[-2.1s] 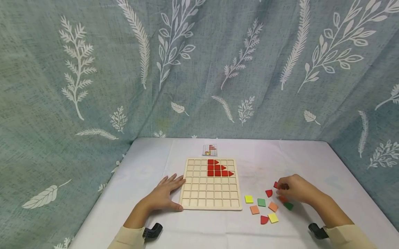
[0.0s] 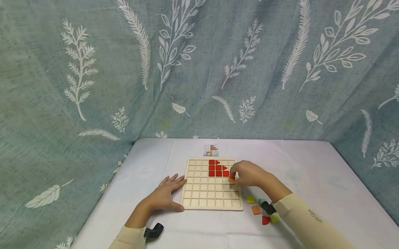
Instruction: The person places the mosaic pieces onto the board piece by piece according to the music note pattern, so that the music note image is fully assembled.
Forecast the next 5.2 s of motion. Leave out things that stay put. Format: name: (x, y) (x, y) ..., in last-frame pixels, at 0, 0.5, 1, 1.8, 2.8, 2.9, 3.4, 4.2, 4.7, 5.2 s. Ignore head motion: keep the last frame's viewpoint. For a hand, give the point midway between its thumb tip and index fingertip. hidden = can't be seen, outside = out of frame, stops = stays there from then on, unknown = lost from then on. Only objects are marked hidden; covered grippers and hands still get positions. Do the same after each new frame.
orange square tile: (232, 180) (216, 180) (212, 180) hidden (211, 180) stops
right hand: (224, 181) (209, 181) (206, 181) (202, 182) (205, 181) (207, 181) (221, 181) (249, 187) (255, 196) (254, 205)

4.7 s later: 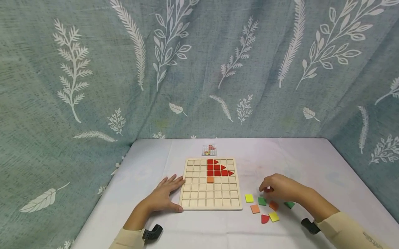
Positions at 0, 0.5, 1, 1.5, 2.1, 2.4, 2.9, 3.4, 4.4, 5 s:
green square tile: (262, 201) (262, 201) (262, 201) (259, 197) (243, 192) (237, 190) (228, 188) (220, 187) (211, 185) (210, 186)
right hand: (254, 195) (253, 204) (252, 203) (250, 198) (234, 192) (228, 191) (219, 189) (212, 187) (203, 187) (203, 186)

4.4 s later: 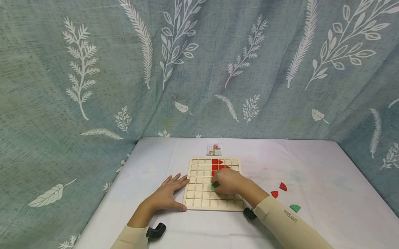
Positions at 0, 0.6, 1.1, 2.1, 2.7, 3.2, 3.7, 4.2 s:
orange square tile: (260, 211) (260, 211) (260, 211) (260, 211) (260, 211) (260, 211) (258, 210) (245, 202)
right hand: (207, 187) (207, 187) (212, 187) (242, 193) (249, 206) (250, 211) (249, 211) (236, 201)

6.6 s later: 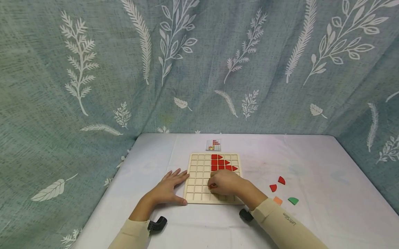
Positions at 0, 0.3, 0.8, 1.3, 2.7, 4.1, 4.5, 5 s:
red quarter-circle tile: (273, 187) (273, 187) (273, 187) (273, 187) (273, 187) (268, 184) (261, 182) (245, 184)
right hand: (203, 190) (204, 191) (205, 190) (220, 190) (264, 187) (260, 186) (253, 185) (236, 186)

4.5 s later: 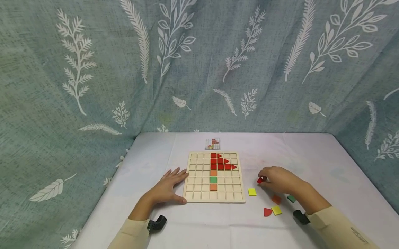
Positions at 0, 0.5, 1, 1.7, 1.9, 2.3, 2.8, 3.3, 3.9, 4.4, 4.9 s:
red quarter-circle tile: (260, 181) (244, 182) (229, 188) (219, 194) (218, 195) (215, 195) stops
right hand: (252, 183) (235, 185) (222, 190) (212, 195) (210, 194) (207, 194) (206, 196) (206, 194) (208, 194) (208, 194) (217, 190)

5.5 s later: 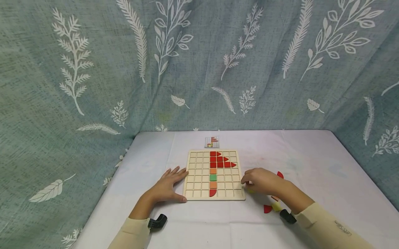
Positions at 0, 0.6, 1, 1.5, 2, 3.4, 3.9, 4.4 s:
right hand: (237, 186) (256, 188) (260, 191) (261, 193) (254, 191) (279, 191) (274, 178) (268, 177)

